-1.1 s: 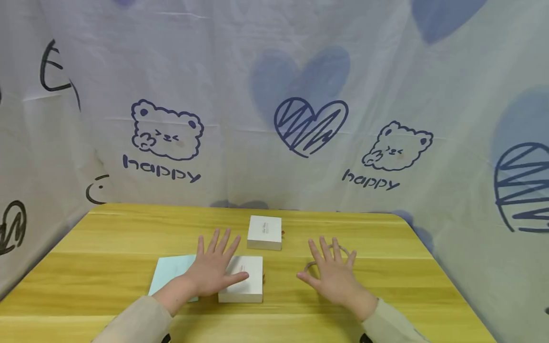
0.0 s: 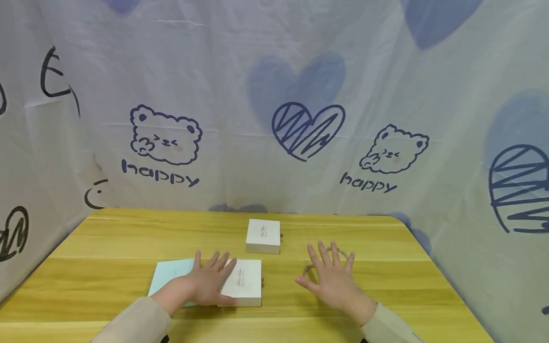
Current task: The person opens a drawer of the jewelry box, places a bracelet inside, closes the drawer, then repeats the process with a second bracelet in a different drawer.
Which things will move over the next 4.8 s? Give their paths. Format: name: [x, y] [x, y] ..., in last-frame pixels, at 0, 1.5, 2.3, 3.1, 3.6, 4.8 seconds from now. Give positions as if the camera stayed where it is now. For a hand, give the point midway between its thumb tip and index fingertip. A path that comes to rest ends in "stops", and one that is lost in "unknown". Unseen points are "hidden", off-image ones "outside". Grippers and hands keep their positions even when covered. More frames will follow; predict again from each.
white jewelry box: [242, 281] hidden [265, 279] [262, 280] [257, 280] [256, 280]

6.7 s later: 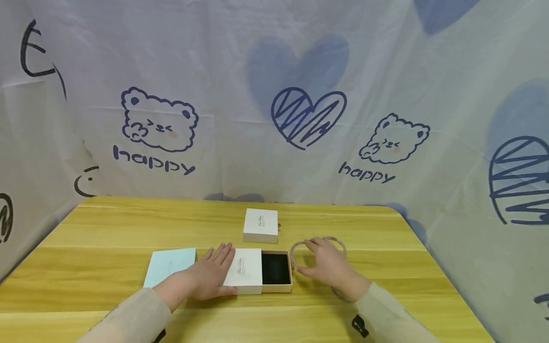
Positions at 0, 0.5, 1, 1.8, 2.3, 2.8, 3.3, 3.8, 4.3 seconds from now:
pale purple bangle bracelet: [304, 256] [282, 263] [274, 265] [273, 268] [271, 268] [271, 268] [271, 268] [271, 268] hidden
right hand: [297, 250] [277, 257] [270, 260] [267, 260] [283, 264] [281, 265] unknown

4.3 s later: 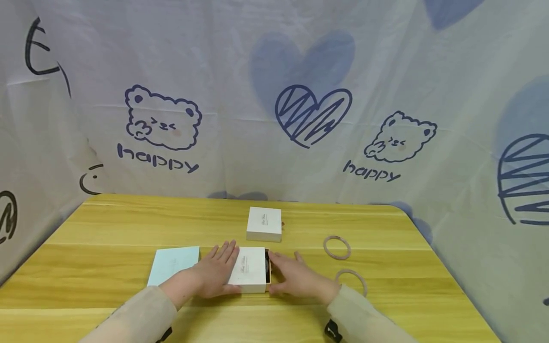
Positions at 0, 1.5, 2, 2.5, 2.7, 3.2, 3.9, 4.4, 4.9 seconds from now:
white jewelry box: [250, 269] [255, 269] [292, 267] [302, 250] [300, 245] [298, 235] stops
white jewelry box: [264, 223] [264, 223] [264, 223] [264, 223] [264, 223] [264, 223] [263, 227] [258, 238] [261, 245]
right hand: [266, 264] [261, 272] [295, 269] [306, 254] [303, 248] [301, 237] [308, 244] [310, 246] [307, 250]

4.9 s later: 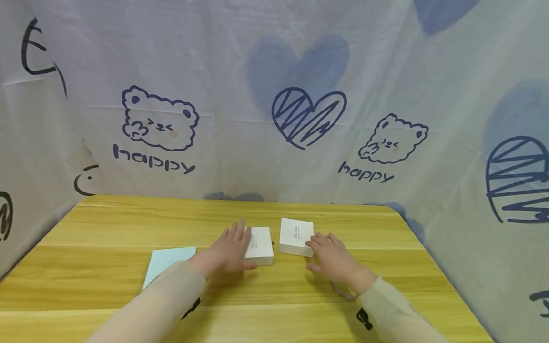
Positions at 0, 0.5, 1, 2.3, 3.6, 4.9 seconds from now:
white jewelry box: [257, 245] hidden hidden [259, 269] [264, 268] hidden
right hand: [303, 250] [297, 254] [286, 260] [280, 266] [302, 263] [337, 276]

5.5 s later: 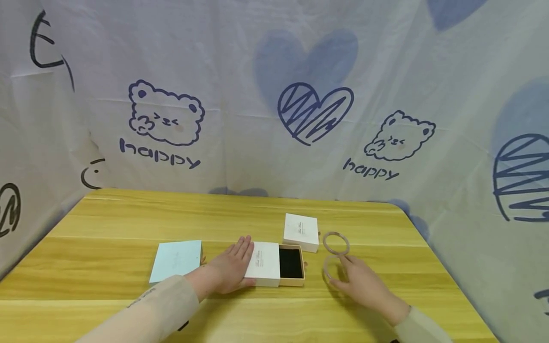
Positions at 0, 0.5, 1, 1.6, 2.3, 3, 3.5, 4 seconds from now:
pale purple bangle bracelet: [337, 271] [302, 260] [292, 261] [289, 261] [286, 262] [286, 262] hidden hidden
right hand: [329, 263] [297, 255] [283, 255] [279, 255] [293, 254] [288, 269] [276, 270] [276, 269]

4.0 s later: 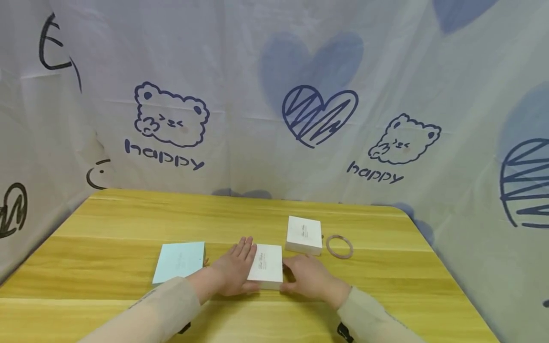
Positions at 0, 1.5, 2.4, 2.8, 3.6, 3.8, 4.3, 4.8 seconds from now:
white jewelry box: [266, 266] [265, 231] stops
light blue jewelry box: [178, 264] [178, 264] [178, 264] [185, 265] [223, 273] [222, 274] [256, 277] [268, 276]
left hand: [260, 261] [260, 229] [222, 234] [203, 255] [232, 264] [225, 265] [253, 269] unknown
right hand: [279, 272] [324, 258] [313, 251] [312, 252] unknown

